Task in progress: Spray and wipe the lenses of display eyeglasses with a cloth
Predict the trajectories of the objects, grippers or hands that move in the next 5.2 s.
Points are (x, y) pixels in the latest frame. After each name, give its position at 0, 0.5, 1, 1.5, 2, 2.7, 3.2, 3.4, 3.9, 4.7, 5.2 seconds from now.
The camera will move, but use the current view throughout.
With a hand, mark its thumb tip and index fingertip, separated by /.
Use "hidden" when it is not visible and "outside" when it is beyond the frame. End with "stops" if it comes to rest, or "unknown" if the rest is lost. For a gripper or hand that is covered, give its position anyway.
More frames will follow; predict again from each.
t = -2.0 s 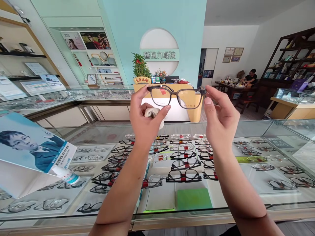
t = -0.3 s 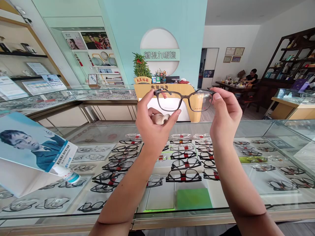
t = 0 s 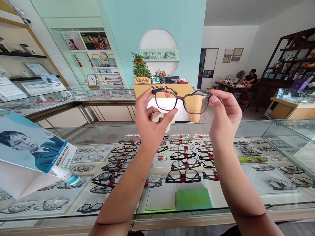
black-framed eyeglasses: (181, 101) (181, 105) (181, 105) (187, 112) (186, 112) (186, 115) (180, 101) (172, 106) (164, 148) hidden hidden
cream cleaning cloth: (159, 119) (163, 121) (164, 121) (165, 120) (166, 121) (167, 125) (169, 128) (162, 128) (149, 153) hidden hidden
left hand: (176, 112)/(152, 89) (178, 114)/(157, 90) (178, 113)/(158, 90) (181, 120)/(172, 96) (186, 121)/(170, 96) (187, 126)/(171, 98) (184, 112)/(180, 111) (175, 110)/(171, 112) (162, 150)/(159, 150) (149, 170)/(151, 166) (154, 159)/(154, 156)
right hand: (212, 97)/(208, 93) (208, 102)/(200, 95) (211, 100)/(201, 99) (191, 111)/(190, 116) (189, 111)/(189, 118) (189, 113)/(188, 121) (183, 111)/(177, 108) (176, 118)/(168, 111) (196, 129)/(202, 148) (195, 134)/(203, 146) (185, 141)/(194, 153)

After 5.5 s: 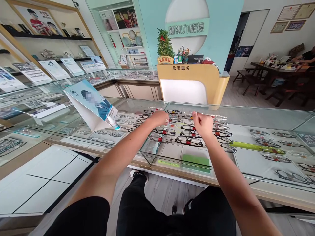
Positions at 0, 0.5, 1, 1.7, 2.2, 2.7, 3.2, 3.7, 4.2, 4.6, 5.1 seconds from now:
clear-framed eyeglasses: hidden (191, 103) (188, 110) (189, 111) (192, 110) (194, 112) (188, 107) (194, 114) (208, 106) (212, 105) (211, 105)
cream cleaning cloth: hidden (177, 114) (180, 120) (180, 121) (179, 117) (181, 120) (178, 118) (181, 119) (185, 122) (190, 133) (188, 134)
left hand: (166, 125)/(167, 124) (188, 108)/(185, 108) (188, 111)/(187, 113) (190, 113)/(190, 115) (190, 113)/(188, 114) (192, 115)/(190, 116) (186, 109)/(185, 111) (192, 115)/(190, 116) (185, 119)/(190, 112) (192, 123)/(192, 123) (152, 111)/(154, 110)
right hand: (193, 112)/(198, 123) (202, 112)/(201, 111) (192, 116)/(190, 117) (190, 116)/(191, 121) (202, 111)/(212, 103) (197, 116)/(205, 106) (200, 119)/(198, 115) (187, 122)/(188, 114) (198, 114)/(199, 111) (200, 112)/(201, 109) (202, 111)/(201, 109)

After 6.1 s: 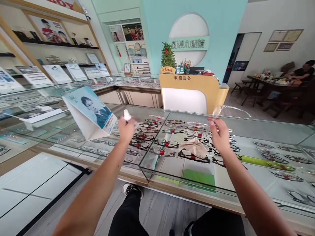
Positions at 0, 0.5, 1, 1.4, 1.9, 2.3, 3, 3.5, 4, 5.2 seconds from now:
clear-framed eyeglasses: (217, 115) (209, 119) (200, 124) (200, 124) (210, 121) (209, 120) (214, 118) stops
cream cleaning cloth: (194, 147) (194, 147) (194, 147) (194, 147) (194, 147) (194, 147) (194, 147) (194, 147) (194, 147) (197, 132)
small white and blue spray bottle: (127, 118) (190, 123) (190, 123) (187, 120) (193, 126) (189, 120) (105, 135) (108, 134) (113, 135) (113, 135)
left hand: (134, 118)/(132, 118) (187, 107)/(191, 126) (193, 116)/(193, 124) (192, 115)/(191, 123) (201, 125)/(195, 130) (194, 119)/(191, 123) (113, 138)/(108, 136) (116, 135)/(111, 132) (179, 138)/(178, 138) (197, 120)/(190, 126)
right hand: (211, 122)/(206, 121) (207, 122)/(200, 126) (200, 126)/(194, 133) (200, 127)/(193, 133) (209, 121)/(200, 125) (211, 121)/(201, 124) (215, 118)/(205, 122) stops

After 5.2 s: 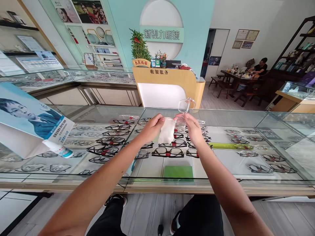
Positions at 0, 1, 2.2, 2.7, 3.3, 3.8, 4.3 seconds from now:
clear-framed eyeglasses: (184, 113) (174, 120) (193, 113) (191, 113) (185, 115) (172, 121) (174, 120)
cream cleaning cloth: (167, 130) (163, 138) (171, 129) (170, 129) (165, 129) stops
left hand: (167, 118)/(161, 125) (164, 118)/(161, 127) (167, 125)/(174, 123) (171, 128)/(173, 128) (168, 124)/(166, 126) (170, 124)/(165, 127) (166, 122)/(161, 119)
right hand: (184, 114)/(176, 118) (178, 121)/(169, 128) (196, 110)/(189, 113) (193, 110)/(186, 114) (187, 113)/(181, 118) (175, 122)/(167, 129) (177, 120)/(169, 128)

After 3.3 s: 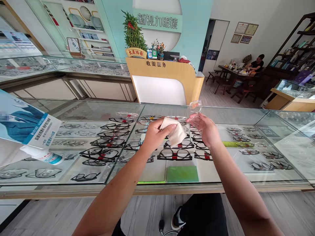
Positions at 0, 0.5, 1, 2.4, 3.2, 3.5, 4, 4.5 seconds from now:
clear-framed eyeglasses: (195, 115) (184, 122) (185, 121) (179, 126) (176, 129) (176, 130) stops
cream cleaning cloth: (174, 130) (173, 130) (174, 130) (174, 119) (171, 126) stops
left hand: (178, 125)/(174, 126) (180, 125)/(173, 127) (175, 122)/(167, 118) (174, 121)/(167, 126) (175, 122)/(174, 122) (175, 125)/(174, 127) (176, 123)/(174, 124) (169, 117)/(171, 127)
right hand: (198, 112)/(191, 118) (189, 124)/(177, 131) (190, 121)/(179, 129) (176, 128)/(172, 137) (176, 132)/(175, 142) (175, 132)/(175, 142) (172, 135)/(172, 146) (176, 131)/(173, 143)

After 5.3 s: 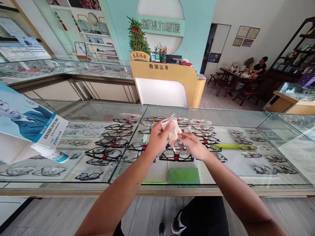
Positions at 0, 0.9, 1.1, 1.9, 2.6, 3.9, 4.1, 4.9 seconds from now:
clear-framed eyeglasses: (176, 132) (175, 133) (175, 133) (191, 121) (183, 123) (184, 123) stops
cream cleaning cloth: (172, 129) (171, 129) (170, 129) (181, 137) (179, 137) (181, 135) (182, 135) (179, 136)
left hand: (175, 121)/(175, 129) (178, 123)/(176, 127) (171, 119)/(173, 128) (180, 129)/(176, 139) (182, 127)/(186, 135) (190, 141)/(186, 132) (190, 138)/(187, 133) (183, 128)/(184, 130)
right hand: (176, 135)/(173, 148) (175, 135)/(173, 147) (175, 134)/(172, 148) (195, 120)/(185, 127) (186, 126)/(174, 130) (187, 124)/(176, 126) (188, 122)/(177, 122) (186, 128)/(172, 127)

